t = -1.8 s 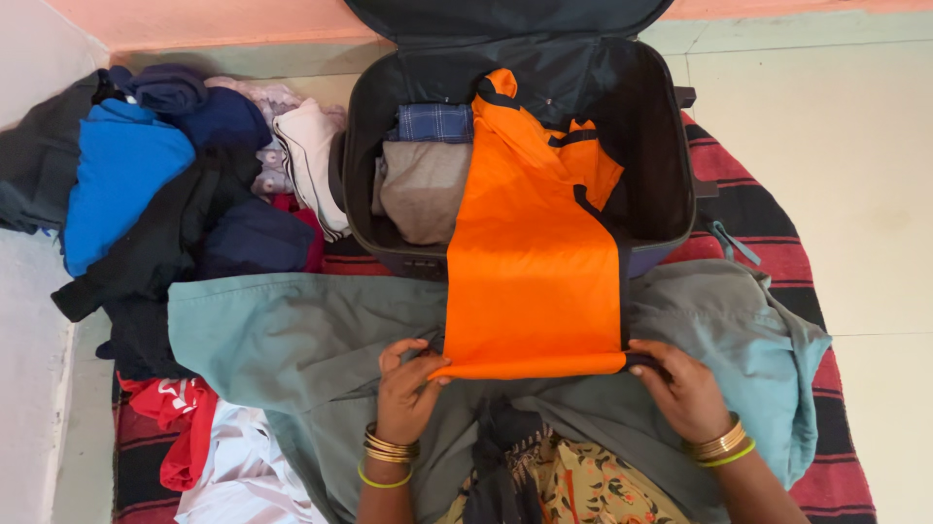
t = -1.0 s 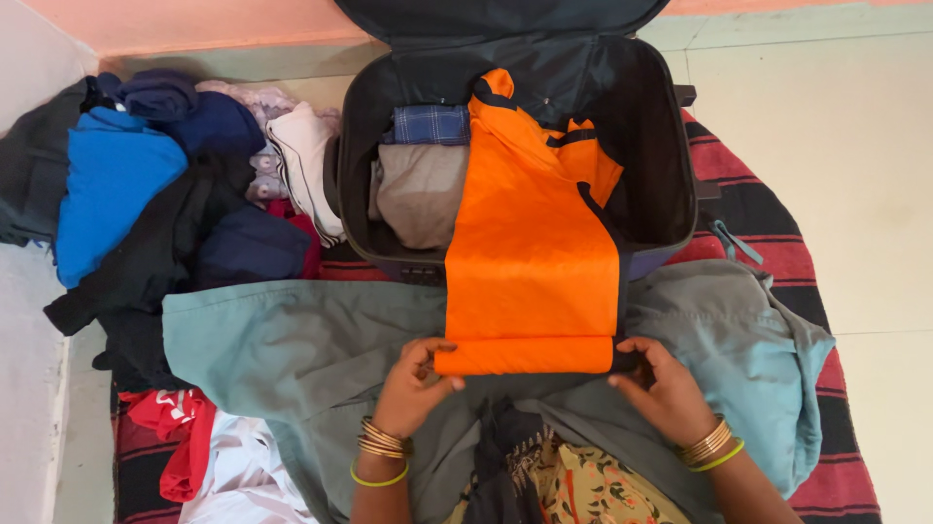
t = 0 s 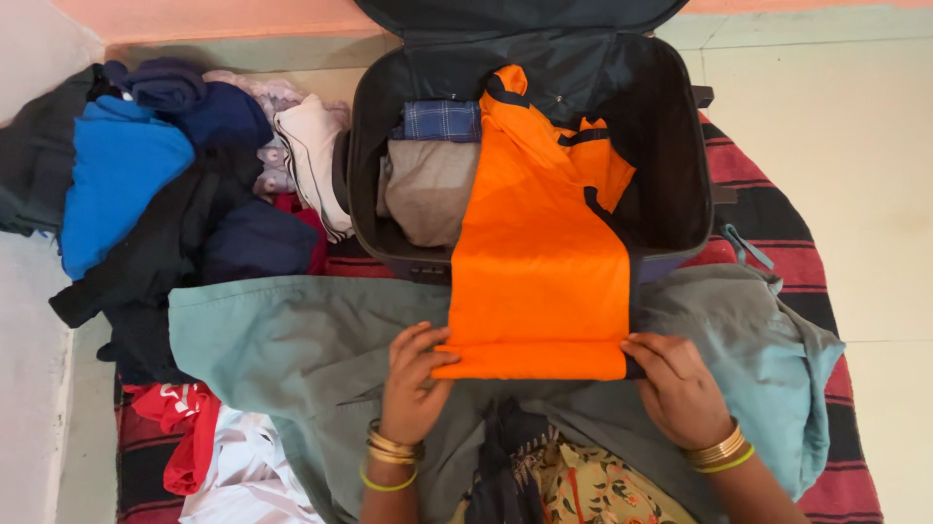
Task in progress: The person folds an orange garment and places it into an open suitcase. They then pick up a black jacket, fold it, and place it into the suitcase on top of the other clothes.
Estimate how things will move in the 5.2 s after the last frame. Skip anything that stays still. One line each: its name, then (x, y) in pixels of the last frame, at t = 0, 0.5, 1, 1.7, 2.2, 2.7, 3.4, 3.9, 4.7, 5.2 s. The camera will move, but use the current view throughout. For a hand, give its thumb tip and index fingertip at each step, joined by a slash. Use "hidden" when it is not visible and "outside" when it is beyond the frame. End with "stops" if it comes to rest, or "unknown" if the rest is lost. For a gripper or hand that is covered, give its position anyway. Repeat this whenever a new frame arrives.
orange shirt with dark trim: (541, 245) (529, 294) (531, 295) (526, 280) (529, 238) outside (507, 289) (496, 294) (500, 265) (462, 243)
left hand: (445, 377)/(451, 359) (418, 432)/(409, 402) (416, 427)/(422, 427) (440, 420)/(442, 389) (433, 335)/(431, 311) outside (420, 439)/(434, 422) (423, 435)/(432, 420) (510, 353)/(500, 324) (546, 238)/(543, 232)
right hand: (644, 380)/(627, 344) (677, 427)/(673, 390) (652, 419)/(659, 413) (625, 410)/(623, 378) (639, 306)/(634, 277) outside (605, 403)/(589, 382) (573, 402)/(554, 385) (614, 352)/(590, 345) (555, 381)/(541, 384)

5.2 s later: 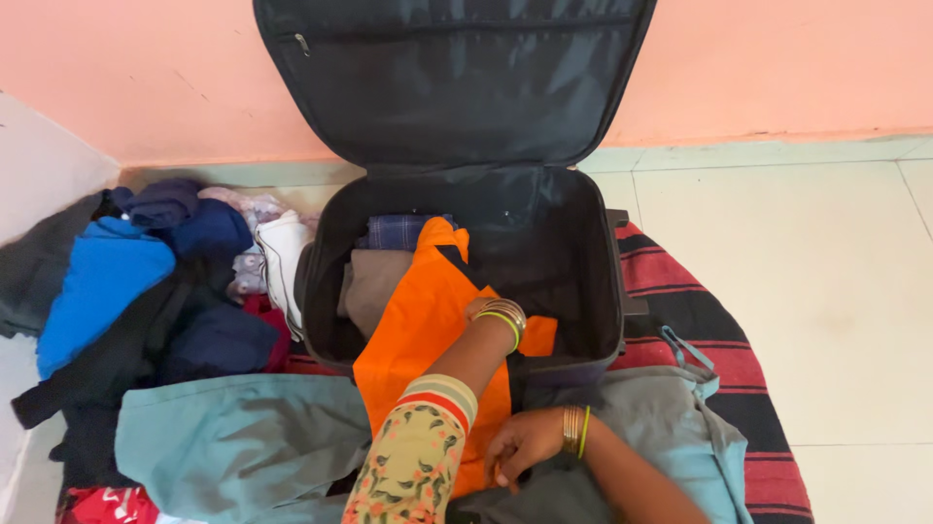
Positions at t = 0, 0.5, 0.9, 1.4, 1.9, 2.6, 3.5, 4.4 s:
orange shirt with dark trim: (426, 342) (455, 366) (400, 362) (439, 366) (441, 359) (438, 354) (484, 339) (446, 332)
left hand: (503, 337)/(503, 330) (478, 268)/(482, 268) (306, 288)/(325, 254) (421, 292)/(441, 277) (368, 288)/(393, 265) (557, 335)/(562, 303) (480, 274)/(479, 272) (380, 239)/(388, 227)
right hand: (504, 485)/(493, 488) (499, 474)/(489, 471) (502, 482)/(484, 479) (546, 313)/(528, 284) (575, 285)/(559, 277) (586, 291)/(561, 285) (571, 310)/(565, 292) (559, 265)/(558, 240)

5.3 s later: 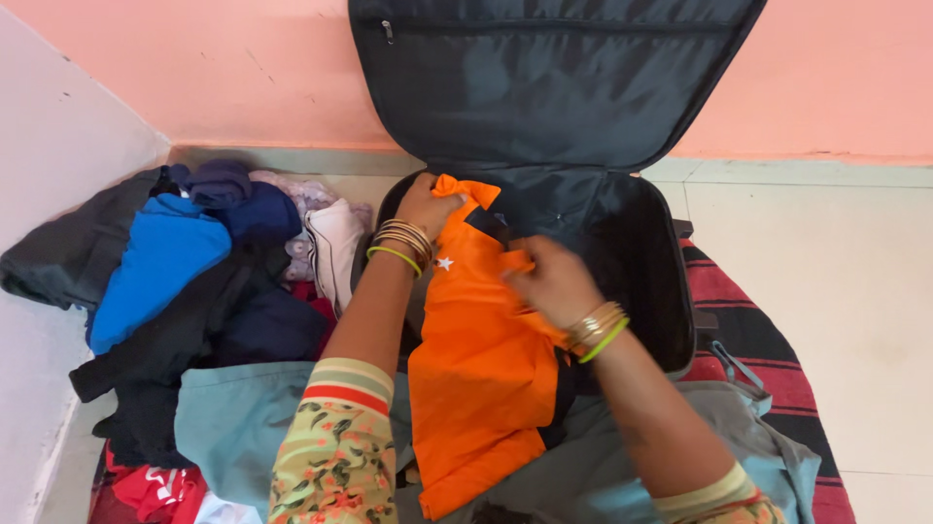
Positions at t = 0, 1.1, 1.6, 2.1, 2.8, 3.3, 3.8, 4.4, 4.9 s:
orange shirt with dark trim: (481, 349) (474, 364) (483, 368) (481, 369) (485, 392) (487, 395) (488, 375) stops
left hand: (463, 197)/(447, 187) (416, 310)/(413, 290) (478, 486)/(479, 472) (481, 479)/(479, 474) outside/(476, 522) outside (419, 460)/(409, 427) (422, 459)/(418, 452) (442, 485)/(427, 448)
right hand: (507, 277)/(511, 252) (583, 406)/(588, 402) (549, 466)/(542, 448) (554, 467)/(536, 439) (573, 521)/(552, 489) outside/(570, 496) (588, 449)/(583, 423) (585, 442)/(593, 432) (584, 471)/(580, 435)

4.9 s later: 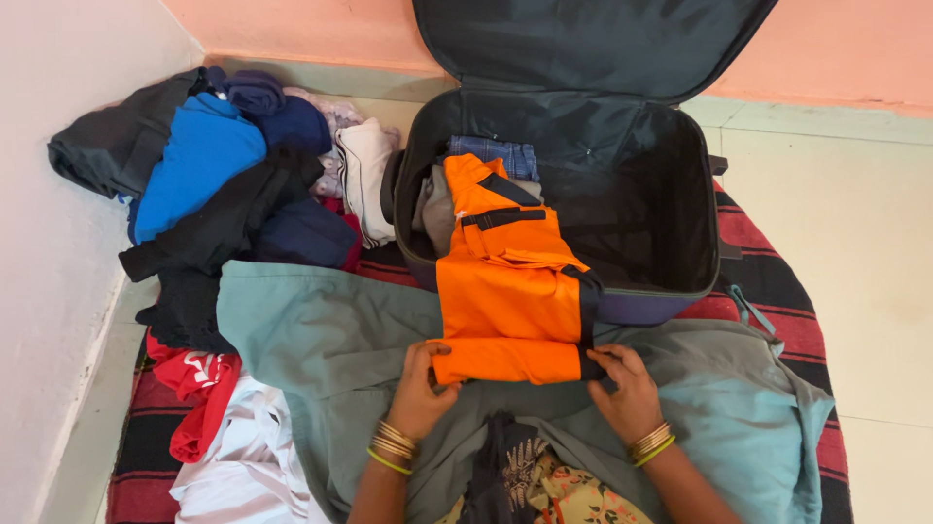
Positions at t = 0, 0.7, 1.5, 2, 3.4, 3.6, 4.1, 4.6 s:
left hand: (458, 381)/(447, 347) (441, 382)/(445, 356) (421, 393)/(431, 372) (433, 357)/(414, 340) (455, 360)/(442, 335) (449, 361)/(453, 356) (463, 369)/(452, 333) (463, 315)/(455, 293)
right hand: (592, 383)/(592, 350) (597, 381)/(595, 360) (598, 403)/(594, 371) (603, 371)/(618, 344) (627, 373)/(608, 345) (627, 375)/(606, 350) (618, 359)/(614, 329) (605, 327)/(616, 295)

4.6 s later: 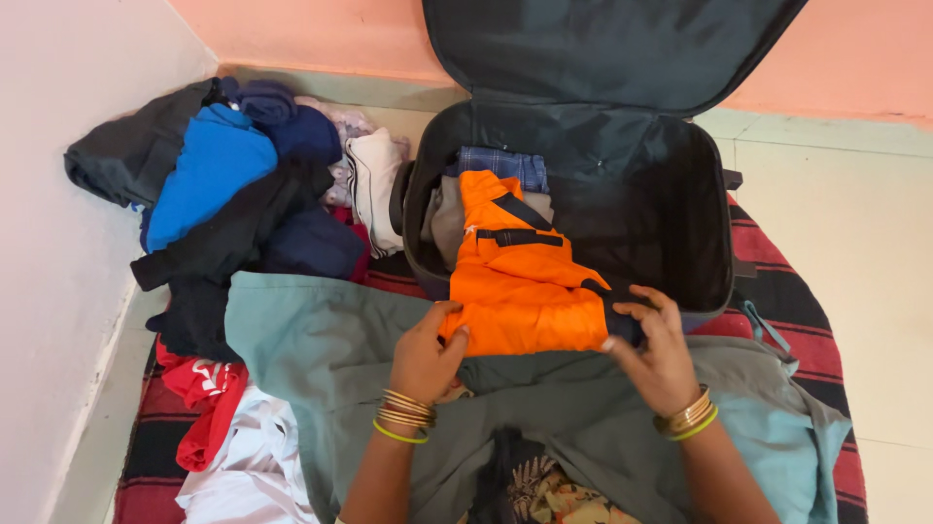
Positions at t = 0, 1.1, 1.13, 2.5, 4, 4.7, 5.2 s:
orange shirt with dark trim: (525, 288) (526, 261) (526, 262) (525, 276) (529, 302) (531, 293) (476, 266)
left hand: (466, 327)/(458, 303) (498, 253)/(489, 243) (498, 255)/(488, 245) (493, 281)/(515, 263) (494, 314)/(504, 288) (492, 309)/(512, 273) (438, 272)/(435, 257)
right hand: (609, 339)/(621, 307) (579, 280)/(578, 273) (578, 280)/(577, 271) (561, 292)/(560, 275) (555, 318)/(548, 288) (559, 313)/(550, 291) (507, 285)/(494, 260)

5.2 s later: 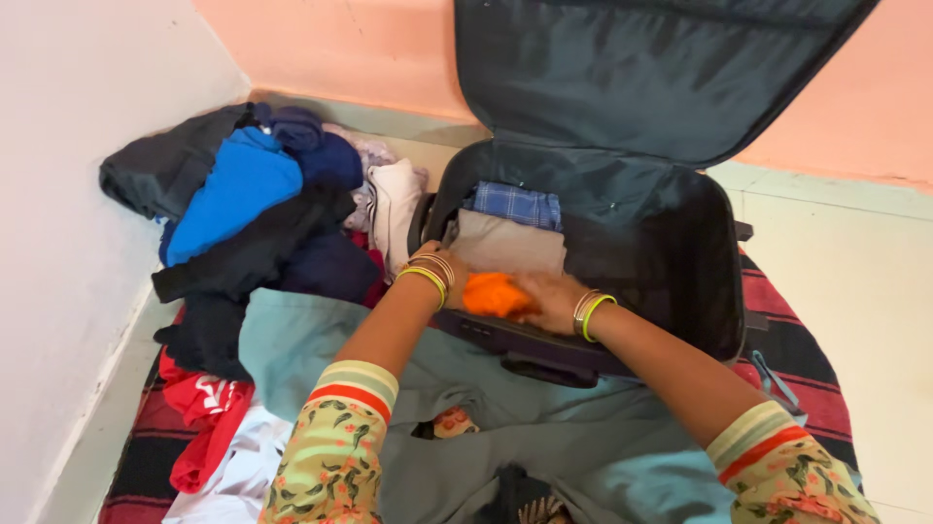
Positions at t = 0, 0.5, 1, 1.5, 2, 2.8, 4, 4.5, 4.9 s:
left hand: (458, 298)/(455, 283) (488, 298)/(461, 288) (463, 277)/(454, 280) (451, 439)/(428, 401) (443, 433)/(419, 403) (423, 471)/(407, 438) (310, 250)/(262, 205) (283, 235)/(252, 213) (300, 268)/(283, 227)
right hand: (527, 315)/(514, 289) (515, 316)/(518, 310) (649, 324)/(636, 313) (717, 414)/(713, 404) (651, 444)/(657, 409) (630, 443)/(635, 414) (615, 425)/(624, 412) stops

